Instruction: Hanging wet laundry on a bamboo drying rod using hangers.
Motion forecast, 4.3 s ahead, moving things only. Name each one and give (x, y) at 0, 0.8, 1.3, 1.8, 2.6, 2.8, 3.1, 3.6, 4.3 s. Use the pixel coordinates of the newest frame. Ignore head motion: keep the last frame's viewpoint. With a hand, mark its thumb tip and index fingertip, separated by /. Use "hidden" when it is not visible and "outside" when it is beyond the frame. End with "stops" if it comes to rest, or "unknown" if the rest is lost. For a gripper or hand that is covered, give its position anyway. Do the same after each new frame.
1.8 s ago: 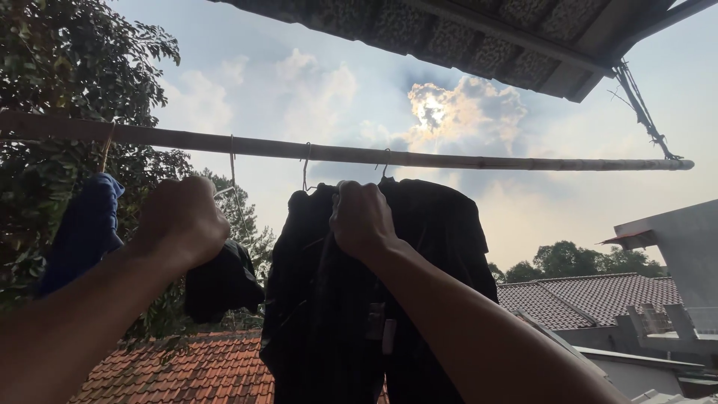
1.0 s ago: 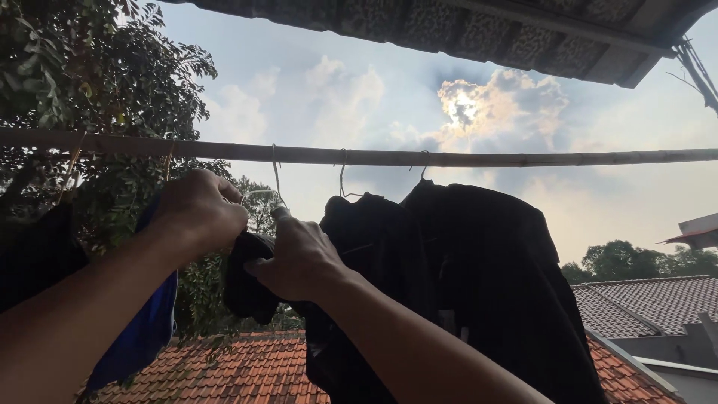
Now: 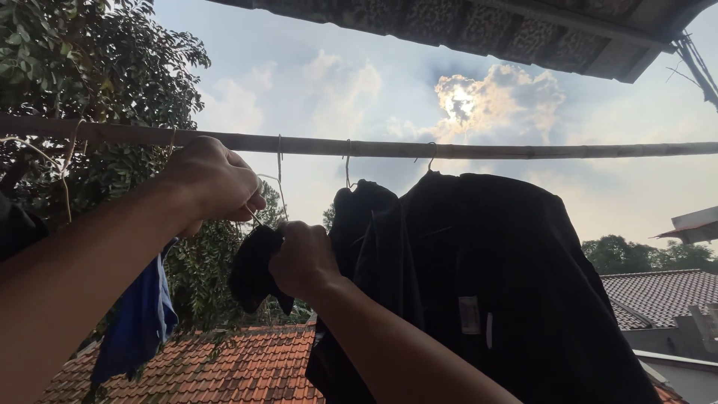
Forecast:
small black garment on wire hanger: (258, 269) (279, 255) (270, 254) (267, 257) (296, 260) (293, 249) (220, 250) stops
blue garment on wire hanger: (137, 309) (137, 309) (137, 309) (137, 309) (137, 309) (137, 309) (137, 309) (165, 271) (228, 279)
black garment with straps on wire hanger: (17, 224) (17, 224) (17, 224) (17, 224) (17, 224) (17, 224) (17, 224) outside (45, 296)
left hand: (251, 187)/(260, 200) (287, 188)/(278, 165) (274, 187)/(267, 172) (261, 196)/(260, 179) (280, 191)/(277, 173) (286, 183)/(274, 169) (191, 109)/(178, 113) (84, 173)/(54, 127) (92, 169)/(76, 178)
right hand: (277, 253)/(277, 240) (271, 272)/(303, 234) (245, 283)/(303, 240) (259, 280)/(272, 269) (280, 276)/(317, 248) (275, 272)/(341, 212) (281, 166)/(349, 91) (121, 197)/(150, 193) (242, 212)/(244, 219)

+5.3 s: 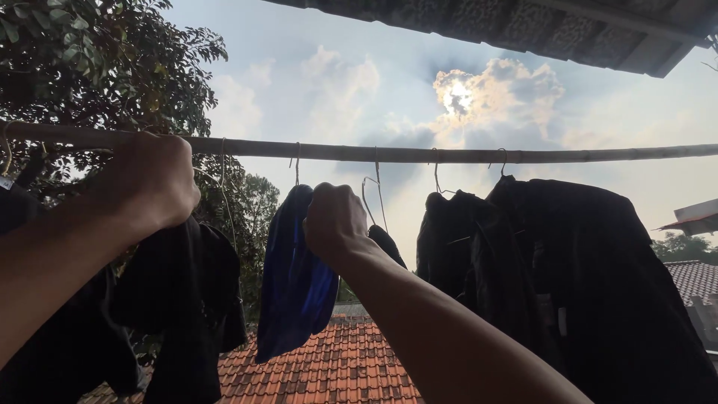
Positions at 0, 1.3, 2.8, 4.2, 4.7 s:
blue garment on wire hanger: (296, 275) (306, 265) stops
black garment with straps on wire hanger: (179, 297) (106, 248) stops
black T-shirt on hanger: (50, 325) (50, 325) (126, 322) (96, 319) (69, 311)
left hand: (186, 185)/(169, 186) (119, 19)/(120, 76) (4, 195)/outside outside outside
right hand: (309, 216)/(321, 213) (144, 69)/(169, 49) (97, 197)/(121, 204) (100, 197)/(100, 208) (59, 208)/(98, 186)

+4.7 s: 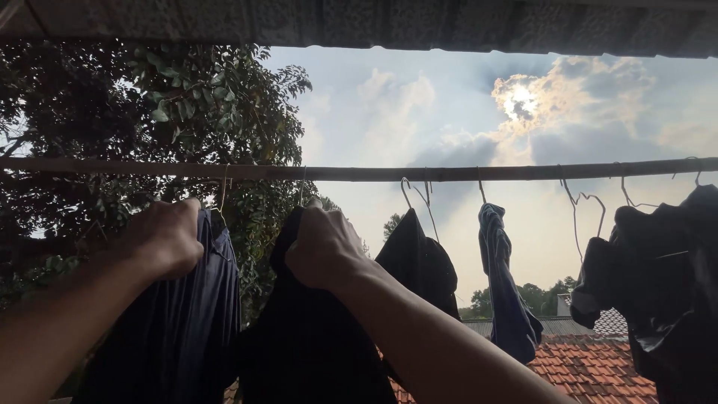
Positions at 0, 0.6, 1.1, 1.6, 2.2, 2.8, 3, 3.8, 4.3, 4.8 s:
small black garment on wire hanger: (595, 281) (595, 281) (595, 281) (595, 281) (595, 281) (595, 281) (595, 281) (587, 283) (525, 282) (511, 281)
blue garment on wire hanger: (505, 286) (505, 286) (505, 286) (505, 286) (505, 286) (505, 286) (505, 286) (505, 286) (505, 288) (469, 300)
black garment with straps on wire hanger: (417, 269) (417, 269) (444, 311) (466, 311) (394, 318) (385, 323) (397, 315) (392, 316) (425, 277) (425, 277)
black T-shirt on hanger: (309, 331) (287, 336) (311, 317) (381, 289) stops
navy shirt on hanger: (174, 314) (211, 244) (211, 244) (211, 244) (211, 244) hidden hidden hidden hidden hidden
left hand: (187, 247)/(186, 228) (309, 173)/(267, 163) (287, 234)/(277, 202) (371, 237)/(344, 206) (378, 233)/(375, 231) (376, 178)/(362, 196) (386, 179)/(366, 192) (372, 218)/(357, 218) (490, 203)/(451, 183) (462, 233)/(451, 240)
right hand: (291, 247)/(308, 226) (368, 171)/(385, 153) (426, 193)/(422, 204) (447, 210)/(455, 213) (411, 216)/(414, 221) (449, 170)/(459, 167) (538, 193)/(551, 165) (537, 209)/(541, 218) (520, 208)/(525, 215) (490, 217)/(496, 221)

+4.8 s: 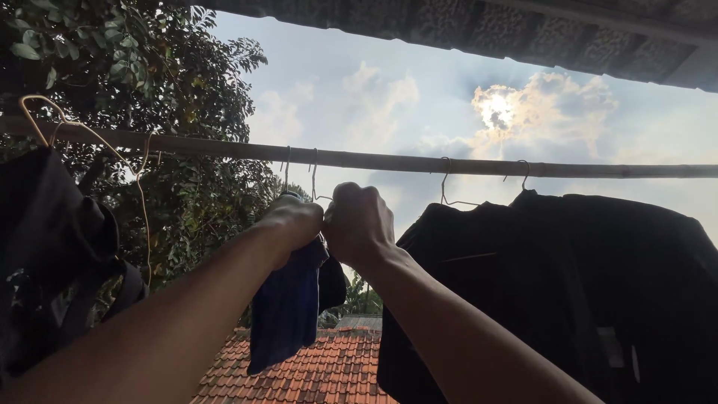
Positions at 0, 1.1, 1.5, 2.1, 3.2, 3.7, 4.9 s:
small black garment on wire hanger: (332, 281) (306, 290) (302, 291) (329, 306) (279, 253) stops
blue garment on wire hanger: (286, 297) (235, 288) (224, 286) (242, 298) (333, 204) stops
black shorts on wire hanger: (449, 292) (449, 292) (449, 292) (449, 292) (469, 312) (476, 272) (471, 309)
left hand: (312, 228)/(307, 234) (250, 210)/(229, 209) (233, 208)/(221, 211) (239, 221)/(222, 205) (419, 222)/(403, 192) (439, 231)/(417, 199) (412, 213)/(419, 208)
right hand: (331, 212)/(337, 217) (335, 204)/(333, 217) (337, 205)/(335, 212) (336, 212)/(346, 190) (475, 204)/(486, 175) (463, 244)/(470, 213) (442, 202)/(450, 207)

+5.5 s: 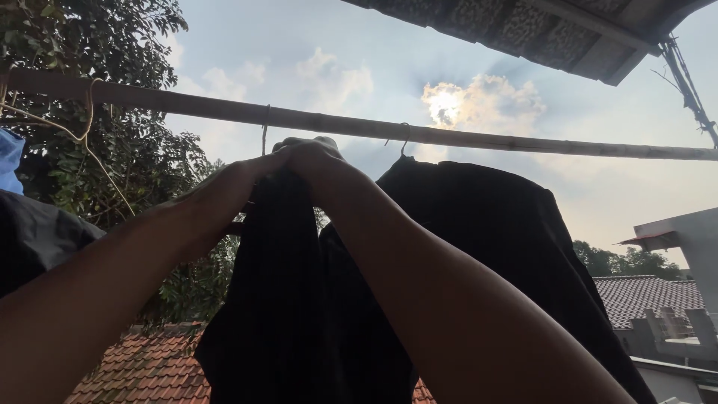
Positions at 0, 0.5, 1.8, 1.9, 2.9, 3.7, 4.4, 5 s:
black shorts on wire hanger: (273, 286) (194, 306) (259, 248) (259, 248) (259, 248) (198, 262) (255, 282) (260, 281)
large black garment with white tags on hanger: (482, 264) (482, 264) (450, 275) (448, 274) (408, 268) (395, 262) (417, 272) (416, 272)
left hand: (283, 147)/(296, 185) (220, 155)/(243, 198) (458, 270)/(381, 203) (459, 272)/(386, 209) (392, 235)/(372, 210) (214, 170)/(191, 158) (255, 165)/(215, 146) (264, 158)/(236, 175)
right hand: (274, 153)/(274, 158) (232, 162)/(234, 171) (426, 172)/(429, 175) (425, 171)/(426, 175) (380, 174)/(379, 177) (369, 177)/(381, 182) (386, 184)/(402, 180) (391, 185)/(405, 187)

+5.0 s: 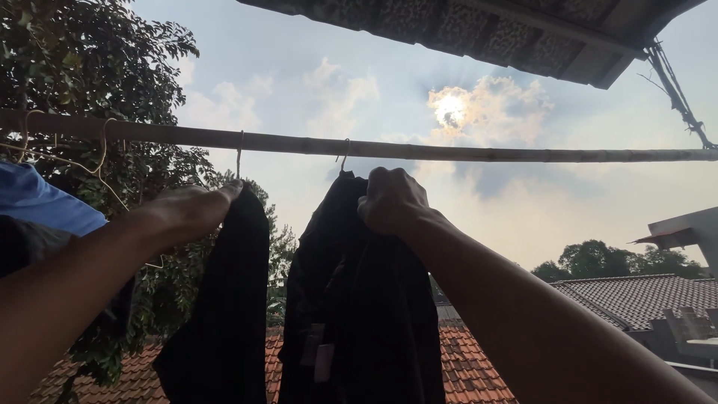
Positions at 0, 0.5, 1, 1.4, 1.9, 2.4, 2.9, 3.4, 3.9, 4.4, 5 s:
small black garment on wire hanger: (50, 247) (50, 247) (50, 247) (50, 247) (50, 247) (50, 247) outside (4, 335) outside (8, 330) outside
blue garment on wire hanger: (45, 202) (45, 202) (45, 202) (45, 202) (45, 202) outside outside outside outside stops
black shorts on wire hanger: (224, 303) (243, 305) (234, 310) (222, 311) outside stops
large black garment with white tags on hanger: (361, 292) (367, 292) (361, 292) (344, 295) (311, 350) stops
left hand: (234, 183)/(212, 200) (272, 212)/(255, 205) (256, 223)/(247, 215) (252, 218)/(232, 194) (181, 155)/(152, 126) (108, 210)/(86, 166) (136, 234)/(141, 202) (101, 209)/(93, 174) (103, 201)/(99, 187) (39, 219)/(15, 148) outside
right hand: (358, 203)/(374, 205) (361, 211)/(370, 209) (352, 214)/(360, 211) (335, 212)/(348, 204) (272, 130)/(297, 124) (193, 197)/(258, 168) (131, 221)/(190, 197) (157, 215)/(194, 220) (128, 197)/(169, 231) (178, 222)/(194, 208) (192, 176)/(211, 171)

